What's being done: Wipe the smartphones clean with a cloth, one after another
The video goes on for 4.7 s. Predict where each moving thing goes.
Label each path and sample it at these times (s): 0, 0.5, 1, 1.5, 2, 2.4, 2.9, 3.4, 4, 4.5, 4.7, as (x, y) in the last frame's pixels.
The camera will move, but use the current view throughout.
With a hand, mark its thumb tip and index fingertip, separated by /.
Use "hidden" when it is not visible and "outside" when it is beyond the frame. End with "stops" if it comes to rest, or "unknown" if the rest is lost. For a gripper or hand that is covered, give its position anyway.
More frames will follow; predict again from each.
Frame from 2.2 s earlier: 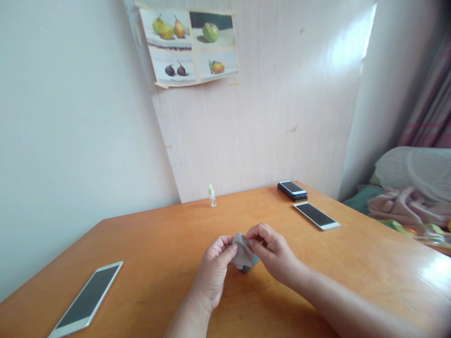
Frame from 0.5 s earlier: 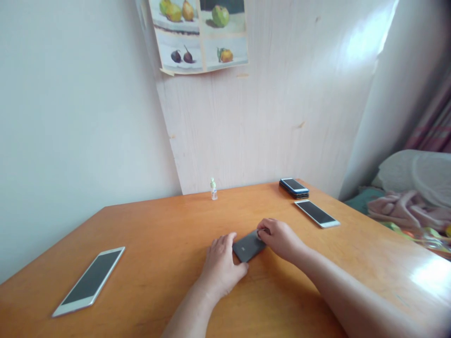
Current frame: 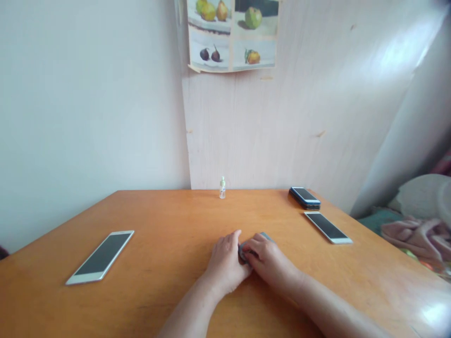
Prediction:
small grey cleaning cloth: (244, 253) (244, 254) (246, 254) (255, 256) (262, 258) (252, 260) (249, 254) (246, 256) (258, 237) (263, 236) (256, 248)
right hand: (251, 250)/(247, 254) (248, 248)/(244, 250) (255, 249)/(252, 253) (263, 252)/(262, 255) (269, 254)/(269, 257) (261, 257)/(258, 260) (255, 252)/(254, 256) (251, 251)/(243, 252) (261, 236)/(258, 239) (266, 238)/(265, 242) (261, 247)/(261, 252)

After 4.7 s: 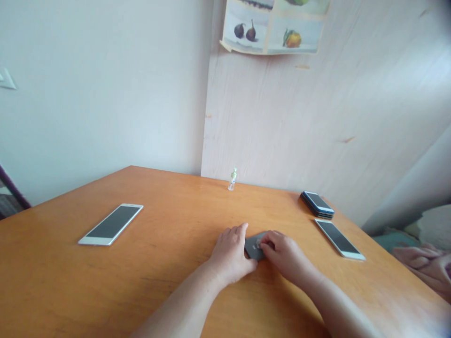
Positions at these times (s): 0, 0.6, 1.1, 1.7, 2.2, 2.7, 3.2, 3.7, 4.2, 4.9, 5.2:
small grey cleaning cloth: (260, 245) (261, 260) (257, 251) (262, 238) (255, 234) (268, 230) (271, 232) (279, 238) (277, 236) (247, 249) (265, 232)
right hand: (266, 245)/(265, 250) (271, 260)/(269, 262) (267, 251)/(265, 254) (267, 241)/(262, 242) (260, 234)/(255, 236) (269, 230)/(267, 233) (274, 236)/(272, 237) (282, 242)/(280, 244) (282, 239)/(278, 240) (255, 248)/(248, 248) (265, 235)/(260, 239)

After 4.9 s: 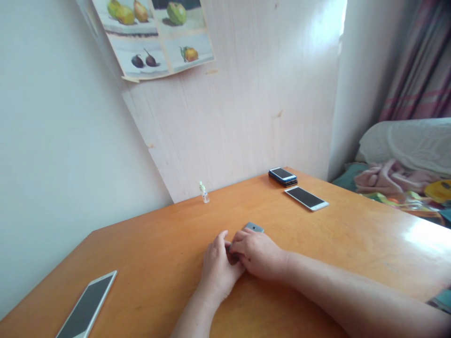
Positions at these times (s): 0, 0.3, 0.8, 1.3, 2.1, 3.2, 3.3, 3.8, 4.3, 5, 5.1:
small grey cleaning cloth: (235, 254) (246, 229) (249, 230) (253, 236) (251, 233) (250, 228) (239, 240) (237, 243) (236, 249) (253, 245) (260, 231)
right hand: (241, 250)/(236, 254) (246, 232)/(245, 237) (249, 230)/(249, 233) (258, 238)/(256, 239) (256, 233)/(255, 235) (250, 227)/(249, 231) (243, 238)/(241, 242) (243, 239)/(241, 243) (243, 244)/(241, 246) (259, 245)/(259, 246) (264, 234)/(264, 236)

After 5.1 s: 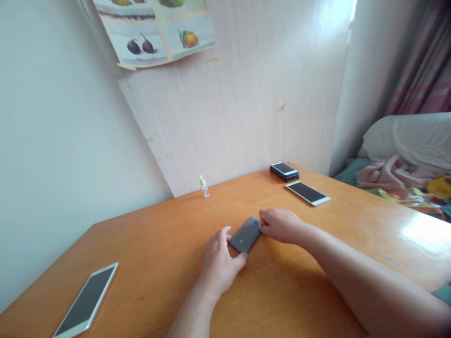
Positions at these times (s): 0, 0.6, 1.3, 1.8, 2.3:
small grey cleaning cloth: (260, 225) (255, 226) (235, 243) (237, 235) (239, 234)
right hand: (264, 229)/(264, 230) (259, 228)/(257, 229) (241, 240)/(240, 242) (241, 231)/(241, 233) (242, 230)/(243, 233)

